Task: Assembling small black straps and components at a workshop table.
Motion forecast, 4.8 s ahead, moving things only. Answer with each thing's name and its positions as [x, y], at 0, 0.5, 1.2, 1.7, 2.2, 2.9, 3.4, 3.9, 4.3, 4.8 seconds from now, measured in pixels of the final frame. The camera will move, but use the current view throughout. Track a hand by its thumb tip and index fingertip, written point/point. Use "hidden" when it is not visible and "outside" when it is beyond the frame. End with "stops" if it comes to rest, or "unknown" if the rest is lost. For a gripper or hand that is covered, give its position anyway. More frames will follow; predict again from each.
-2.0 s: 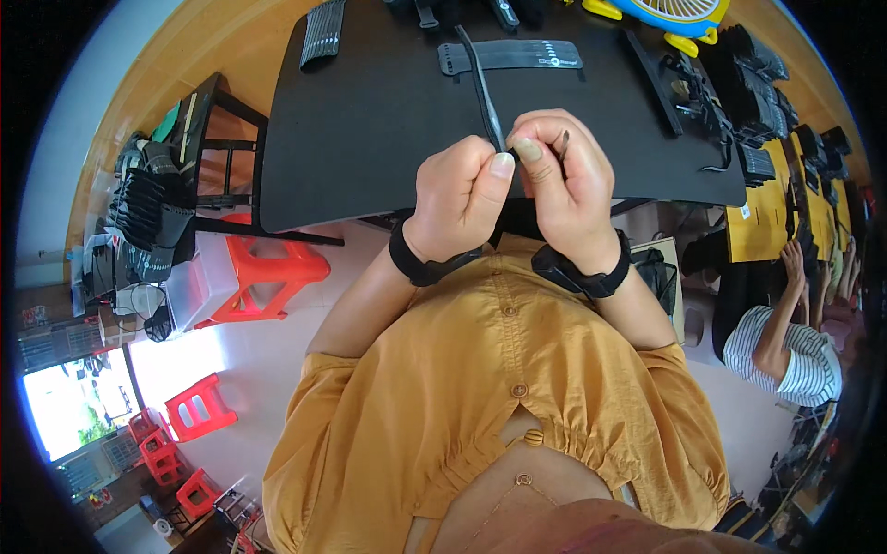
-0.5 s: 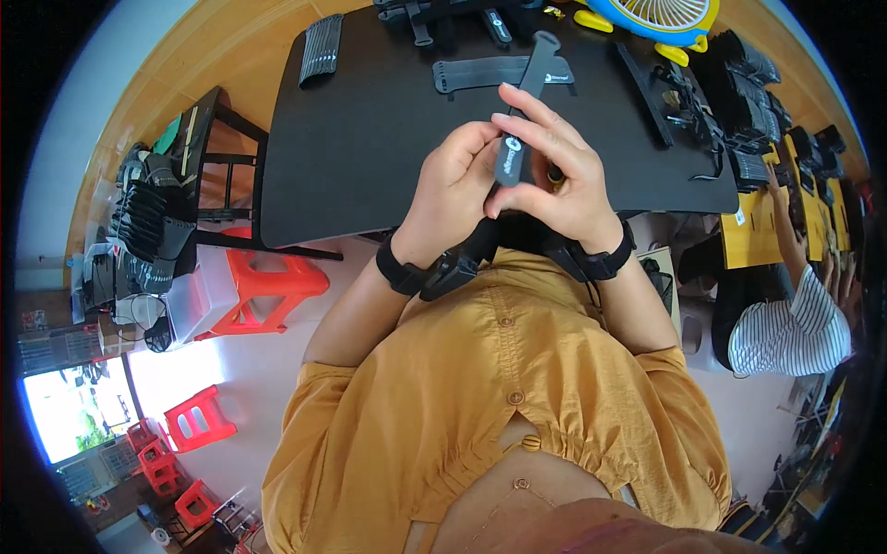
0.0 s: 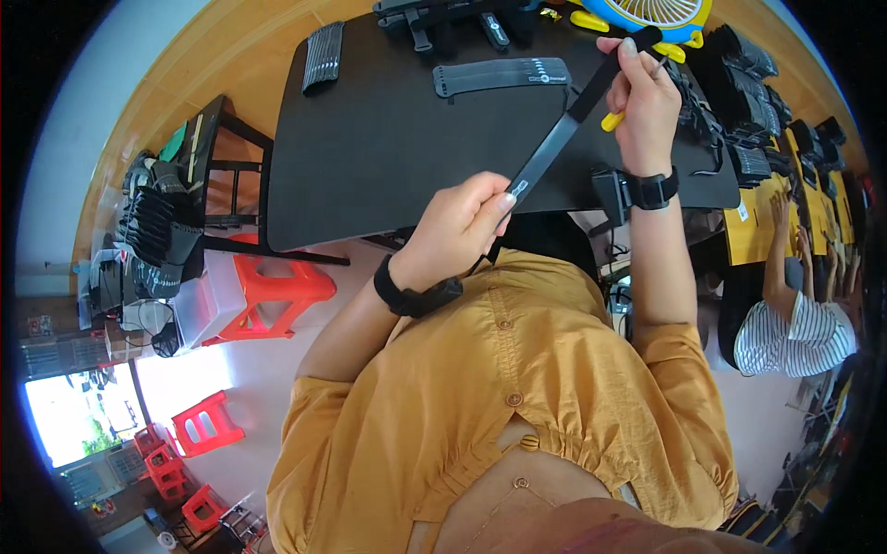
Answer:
bunch of black hook-and-loop straps: [538, 163] [516, 146] [498, 153] [428, 123] [415, 96] [413, 98] [413, 94] [495, 117] [538, 143] [505, 130]
black strap with white logo: [593, 90] [560, 131] [555, 151] [519, 117] [503, 101] [502, 100] [504, 99] [498, 83] stops
yellow-handled screwdriver: [614, 119] [579, 168] [582, 172] [625, 152] [602, 89] [598, 88] [594, 90] [586, 132] [573, 183] [545, 165]
left hand: [510, 198]/[514, 199] [540, 154]/[552, 146] [525, 167]/[525, 171] [460, 138]/[459, 146] [442, 105]/[431, 114] [441, 106]/[428, 118] [437, 103]/[422, 115] [502, 135]/[500, 158] [488, 184]/[507, 202] [469, 176]/[494, 190]
right hand: [620, 54]/[597, 52] [582, 93]/[559, 99] [579, 116]/[557, 107] [591, 99]/[588, 107] [577, 95]/[579, 101] [570, 93]/[580, 103] [575, 90]/[580, 91] [498, 130]/[486, 123] [576, 103]/[562, 108] [535, 84]/[523, 92]

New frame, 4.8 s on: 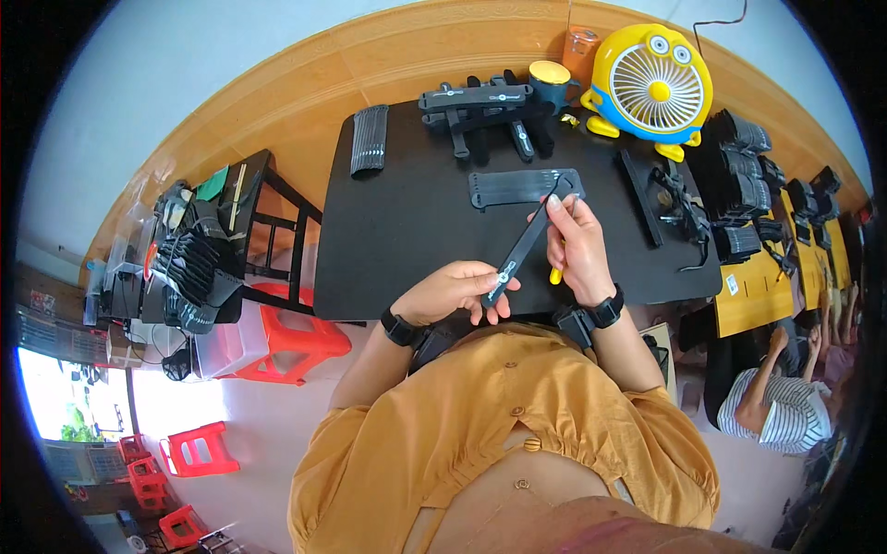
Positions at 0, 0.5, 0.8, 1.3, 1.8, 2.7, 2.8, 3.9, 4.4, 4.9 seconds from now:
bunch of black hook-and-loop straps: [528, 240] [506, 200] [517, 121] [463, 50] [451, 45] [457, 49] [456, 50] [448, 59] stops
yellow-handled screwdriver: [557, 270] [540, 246] [554, 175] hidden hidden [502, 101] stops
left hand: [496, 277]/[514, 287] [487, 241]/[509, 245] [501, 166]/[527, 163] [471, 72]/[496, 69] [458, 67]/[485, 62] [472, 73]/[493, 68] [474, 75]/[494, 68] [473, 73]/[485, 74] [470, 72]/[487, 79] [472, 77]/[489, 82]
right hand: [556, 201]/[545, 205] [513, 186]/[507, 192] [528, 100]/[517, 105] [533, 82]/[524, 86] [504, 107]/[497, 104] [509, 109]/[505, 105] [511, 109]/[506, 106] [514, 114]/[512, 109] [507, 111]/[505, 103] [506, 109]/[491, 92]

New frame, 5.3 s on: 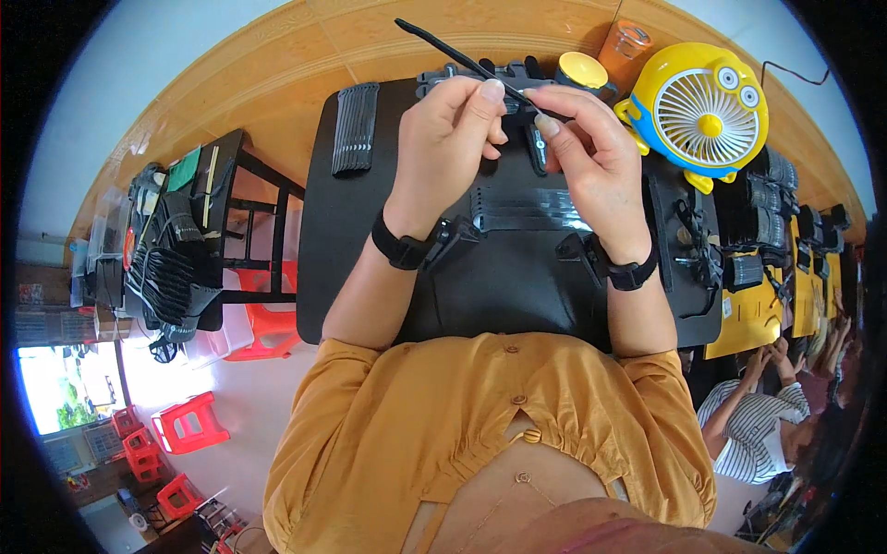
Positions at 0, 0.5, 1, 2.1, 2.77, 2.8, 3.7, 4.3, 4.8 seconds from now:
bunch of black hook-and-loop straps: [473, 66] [497, 73] [489, 76] [487, 126] [463, 185] [462, 186] [464, 185] [468, 182] [465, 200]
yellow-handled screwdriver: [552, 115] [526, 126] hidden hidden hidden hidden [528, 239] [534, 259] [534, 244]
left hand: [492, 89]/[500, 108] [508, 105]/[508, 115] [492, 108]/[496, 113] [499, 177]/[504, 179] [472, 220]/[468, 225] [472, 222]/[468, 228] [483, 225]/[475, 222] [480, 231]/[483, 228] [481, 244]/[480, 245]
right hand: [546, 123]/[530, 99] [535, 136]/[519, 107] [522, 133]/[510, 108] [525, 212]/[516, 184] [491, 248]/[485, 223] [491, 247]/[486, 222] [495, 225]/[498, 221] [497, 238]/[495, 223] [503, 217]/[496, 212]

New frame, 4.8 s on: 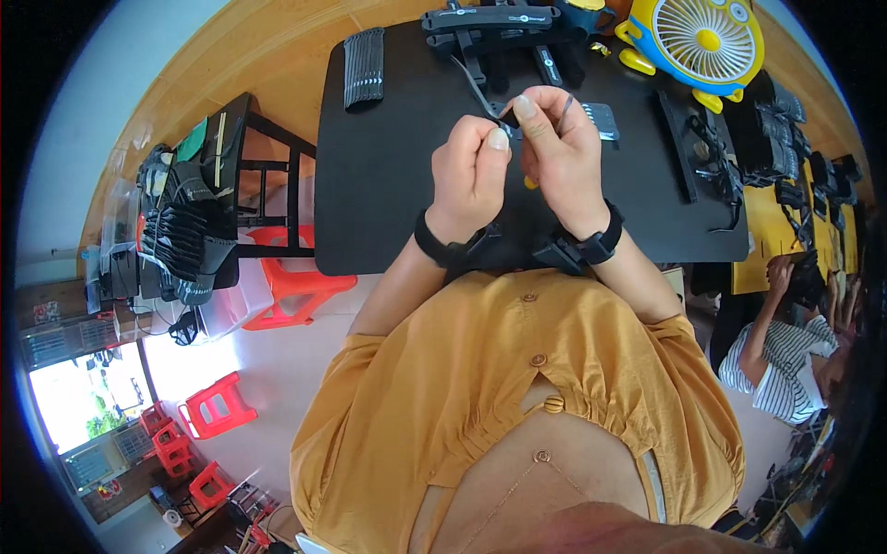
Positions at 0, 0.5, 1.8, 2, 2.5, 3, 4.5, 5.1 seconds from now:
bunch of black hook-and-loop straps: [480, 97] [495, 74] [542, 147] [523, 142] [533, 119] [500, 171] [479, 130] [476, 128]
black strap with white logo: hidden hidden [574, 90] [550, 107] [585, 92] [588, 127] [556, 146] [555, 145]
yellow-handled screwdriver: [553, 136] hidden [589, 129] [572, 160] [579, 153] [589, 177] [646, 169] [649, 158]
left hand: [500, 136]/[499, 141] [508, 138]/[510, 150] [532, 175]/[537, 180] [537, 145]/[542, 127] [544, 139]/[552, 140] [484, 136]/[507, 142] [503, 148]/[478, 154] [496, 139]/[478, 138]
right hand: [519, 109]/[512, 108] [521, 121]/[519, 113] [596, 58]/[579, 60] [562, 87]/[546, 91] [577, 89]/[554, 108] [580, 125]/[566, 130] [616, 144]/[619, 153] [620, 133]/[623, 131]

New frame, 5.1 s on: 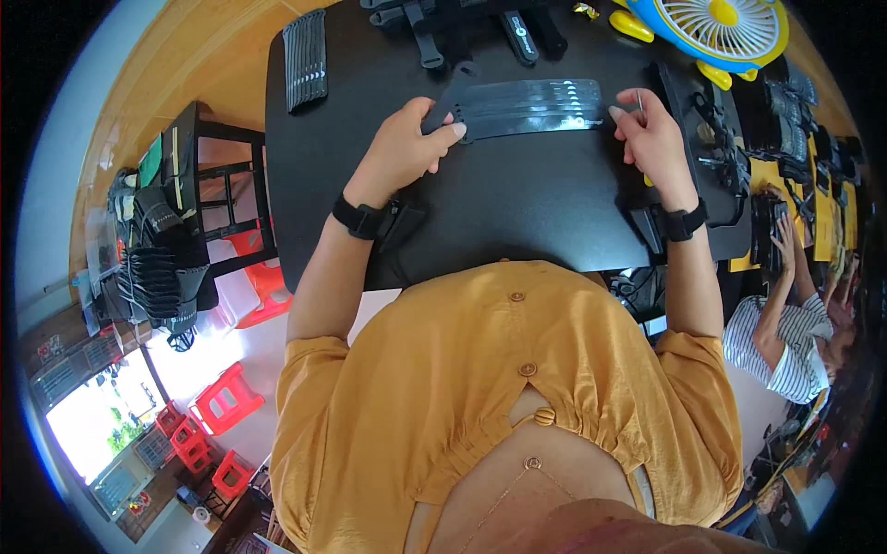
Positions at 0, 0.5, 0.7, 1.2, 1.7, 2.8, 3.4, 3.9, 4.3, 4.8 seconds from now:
bunch of black hook-and-loop straps: [437, 114] [523, 47] [532, 45] outside outside outside outside outside outside outside
yellow-handled screwdriver: [643, 138] [589, 81] [586, 72] [541, 40] [478, 6] [479, 9] [475, 5] [544, 77] [534, 80] [532, 82]
left hand: [461, 125]/[441, 124] [498, 68]/[536, 87] [501, 97]/[541, 108] outside outside outside outside outside stops
right hand: [609, 110]/[612, 105] outside/[539, 3] outside outside [492, 21]/[488, 23] [494, 21]/[496, 31] [492, 11]/[492, 38] [493, 9]/[485, 52] [481, 13]/[471, 57] [481, 11]/[474, 58]

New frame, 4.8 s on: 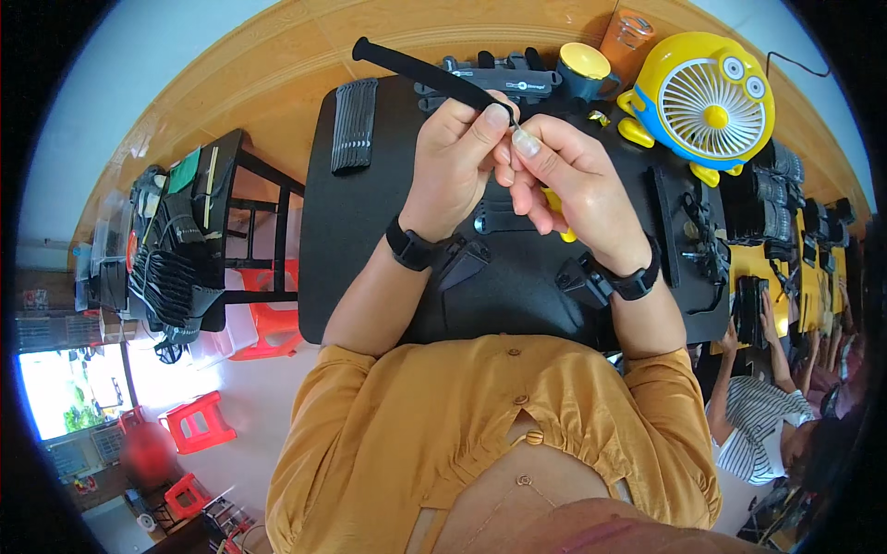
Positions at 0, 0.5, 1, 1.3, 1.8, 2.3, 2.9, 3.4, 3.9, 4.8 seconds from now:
bunch of black hook-and-loop straps: [437, 78] [440, 79] [448, 80] [453, 78] [437, 87] [417, 87] [421, 87] [399, 91] [408, 73] [442, 72]
yellow-handled screwdriver: [552, 198] [517, 130] [526, 127] [528, 133] [520, 131] [541, 137] [567, 145] [554, 168] [564, 148] [561, 126]
left hand: [492, 105]/[514, 113] [497, 108]/[517, 116] [495, 107]/[523, 111] [495, 109]/[524, 120] [497, 110]/[512, 123] [508, 113]/[510, 131] [495, 108]/[515, 115] [506, 121]/[517, 113] [494, 110]/[503, 125] [502, 110]/[510, 127]
right hand: [524, 134]/[511, 172] [524, 137]/[510, 168] [528, 140]/[519, 159] [534, 143]/[526, 153] [537, 148]/[537, 151] [544, 145]/[545, 146] [525, 122]/[521, 127] [538, 119]/[517, 132] [533, 123]/[519, 128] [535, 131]/[528, 116]

